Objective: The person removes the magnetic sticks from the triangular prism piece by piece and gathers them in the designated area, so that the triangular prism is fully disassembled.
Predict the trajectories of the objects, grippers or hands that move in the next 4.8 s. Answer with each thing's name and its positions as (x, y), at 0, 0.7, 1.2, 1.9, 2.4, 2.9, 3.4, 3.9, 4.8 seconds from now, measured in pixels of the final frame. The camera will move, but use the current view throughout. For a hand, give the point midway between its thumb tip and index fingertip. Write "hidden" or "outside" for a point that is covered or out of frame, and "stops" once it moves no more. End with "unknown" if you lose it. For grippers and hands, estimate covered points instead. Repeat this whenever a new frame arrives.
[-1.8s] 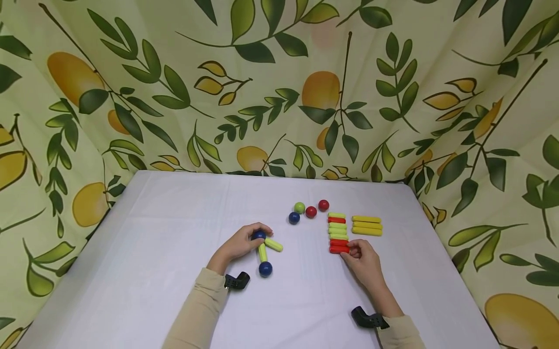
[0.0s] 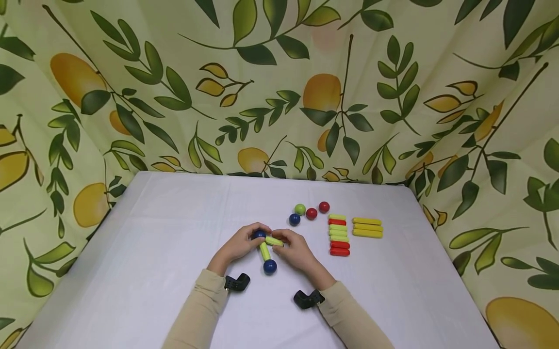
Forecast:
light green magnetic stick: (274, 241) (275, 240) (276, 239) (304, 242) (341, 260) stops
light green magnetic stick: (265, 251) (265, 251) (269, 251) (275, 248) stops
dark blue magnetic ball: (270, 267) (270, 267) (277, 265) (288, 255) (290, 248) stops
right hand: (274, 241) (278, 242) (280, 241) (309, 244) (348, 263) (350, 263) (353, 260) (336, 250) (289, 248)

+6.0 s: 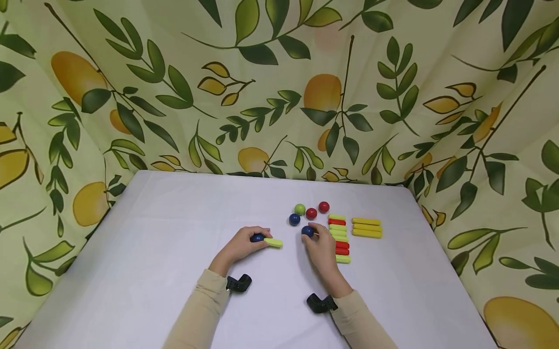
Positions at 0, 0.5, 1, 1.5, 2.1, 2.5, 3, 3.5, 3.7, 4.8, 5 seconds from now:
light green magnetic stick: (273, 242) (274, 243) (274, 243) (273, 242) (275, 243) (276, 240) (292, 237) (339, 261) (342, 265) stops
right hand: (308, 232) (309, 223) (313, 225) (307, 225) (278, 246) (282, 243) (299, 240) (346, 265) (351, 269) (349, 265) (332, 267)

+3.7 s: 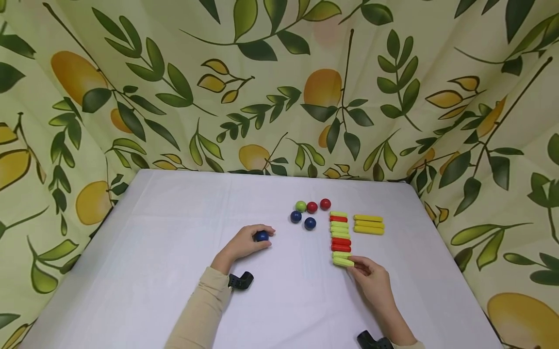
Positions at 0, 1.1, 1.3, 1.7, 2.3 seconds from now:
dark blue magnetic ball: (261, 237) (261, 237) (261, 236) (264, 229) (282, 201)
left hand: (275, 240) (272, 240) (273, 239) (276, 230) (291, 202)
right hand: (353, 266) (350, 262) (333, 264) (316, 270) (316, 270)

